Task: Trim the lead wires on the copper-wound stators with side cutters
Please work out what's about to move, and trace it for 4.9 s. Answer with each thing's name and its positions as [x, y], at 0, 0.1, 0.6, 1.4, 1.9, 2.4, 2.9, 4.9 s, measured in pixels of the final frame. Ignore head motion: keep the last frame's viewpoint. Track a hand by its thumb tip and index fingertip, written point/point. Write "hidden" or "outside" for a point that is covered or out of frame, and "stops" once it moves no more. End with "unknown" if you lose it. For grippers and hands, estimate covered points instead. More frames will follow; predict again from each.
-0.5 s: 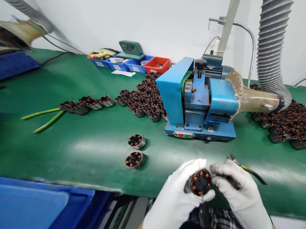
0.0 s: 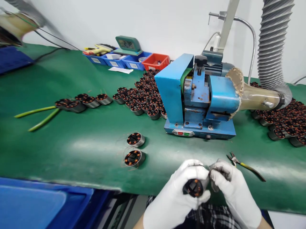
copper-wound stator: [195, 186] [198, 178] [193, 172] [204, 182] [212, 189] [211, 189] hidden [220, 191]
yellow-and-black side cutters: [240, 165] [240, 165] [240, 165] [249, 180] [222, 191] [220, 188] [227, 180] [246, 161]
left hand: [204, 192]/[208, 182] [204, 189]/[208, 184] [199, 182]/[198, 166] [203, 177]/[209, 179] [206, 177]/[210, 181] [205, 177]/[208, 181] [204, 177]/[209, 179] [218, 168]/[237, 186]
right hand: [211, 170]/[211, 180] [211, 168]/[209, 176] [215, 168]/[207, 171] [243, 177]/[244, 168] [218, 199]/[212, 188] [215, 195]/[212, 192] [221, 184]/[219, 185] [232, 189]/[232, 192]

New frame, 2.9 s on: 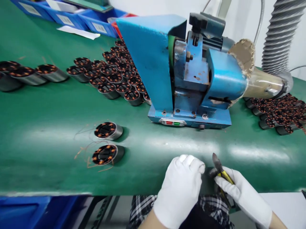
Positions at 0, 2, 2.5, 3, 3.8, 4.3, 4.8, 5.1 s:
copper-wound stator: hidden [220, 194] [225, 202] [230, 202] [215, 194] [199, 207] [204, 225] [205, 223]
yellow-and-black side cutters: [222, 174] [252, 158] [252, 158] [245, 163] [239, 167] [251, 199] [247, 200] [248, 194]
left hand: [197, 172]/[202, 172] [216, 165]/[234, 183] [218, 172]/[221, 171] [224, 201]/[231, 179] [232, 217]/[224, 174] [218, 190]/[215, 187] outside/[222, 200] [220, 227]/[220, 201]
right hand: [215, 177]/[211, 177] [237, 195]/[238, 200] [243, 187]/[237, 183] [248, 165]/[242, 166] [233, 168]/[225, 163] [243, 210]/[222, 194] [238, 218]/[220, 198] [241, 202]/[231, 201]

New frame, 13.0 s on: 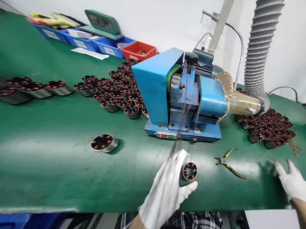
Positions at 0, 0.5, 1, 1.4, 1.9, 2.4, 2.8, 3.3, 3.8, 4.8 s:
copper-wound stator: [190, 171] [188, 182] [185, 182] [186, 180] [185, 178] [196, 178] [196, 171] [191, 175] [204, 184] [212, 212]
left hand: [189, 181]/[185, 154] [198, 190]/[192, 162] [194, 187]/[192, 160] [195, 186]/[194, 167] [201, 205]/[191, 164] [202, 185]/[200, 170] [196, 180]/[200, 181] [193, 185]/[190, 158] [202, 197]/[200, 190] [196, 204]/[207, 190]
right hand: [281, 165]/[272, 164] [191, 170]/[190, 172] [198, 175]/[199, 165] [203, 177]/[200, 180] [207, 199]/[198, 187] [203, 184]/[195, 180] [226, 165]/[222, 168] [204, 177]/[198, 172] [207, 180]/[206, 189] [209, 184]/[208, 194]

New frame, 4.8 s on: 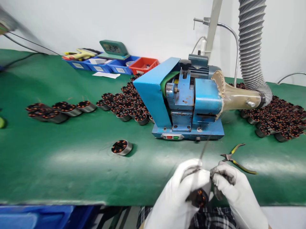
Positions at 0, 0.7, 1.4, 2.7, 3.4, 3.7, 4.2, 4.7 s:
copper-wound stator: [200, 193] [193, 174] hidden [192, 178] [204, 174] [212, 188] [218, 198] [219, 196]
yellow-and-black side cutters: [233, 158] [233, 158] [246, 160] [262, 173] [245, 157] stops
left hand: [200, 196]/[207, 182] [198, 180]/[197, 168] [200, 177]/[205, 179] [196, 186]/[197, 159] [204, 178]/[212, 164] [212, 183]/[215, 175] unknown
right hand: [211, 177]/[210, 187] [218, 170]/[208, 174] [241, 164]/[241, 155] [253, 177]/[250, 166] [211, 194]/[203, 175] [222, 180]/[225, 183] [226, 168]/[226, 170] [239, 159]/[235, 162]

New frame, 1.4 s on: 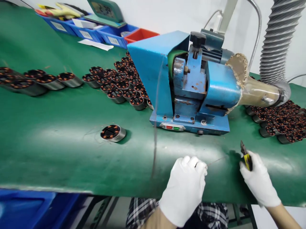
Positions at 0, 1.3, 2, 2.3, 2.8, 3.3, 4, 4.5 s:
copper-wound stator: hidden [191, 173] [211, 176] [219, 191] [230, 207] [225, 201] [215, 193] [216, 194]
yellow-and-black side cutters: [247, 159] [265, 175] [262, 162] [262, 162] [262, 162] [262, 162] [244, 166] [248, 197]
left hand: [200, 173]/[204, 174] [194, 182]/[198, 153] [213, 183]/[219, 163] [219, 186]/[218, 174] unknown
right hand: [242, 162]/[242, 153] [255, 178]/[251, 165] [216, 197]/[213, 180] [235, 187]/[237, 190] [240, 173]/[238, 175] [257, 165]/[248, 166] [241, 166]/[237, 159] [238, 204]/[221, 193]

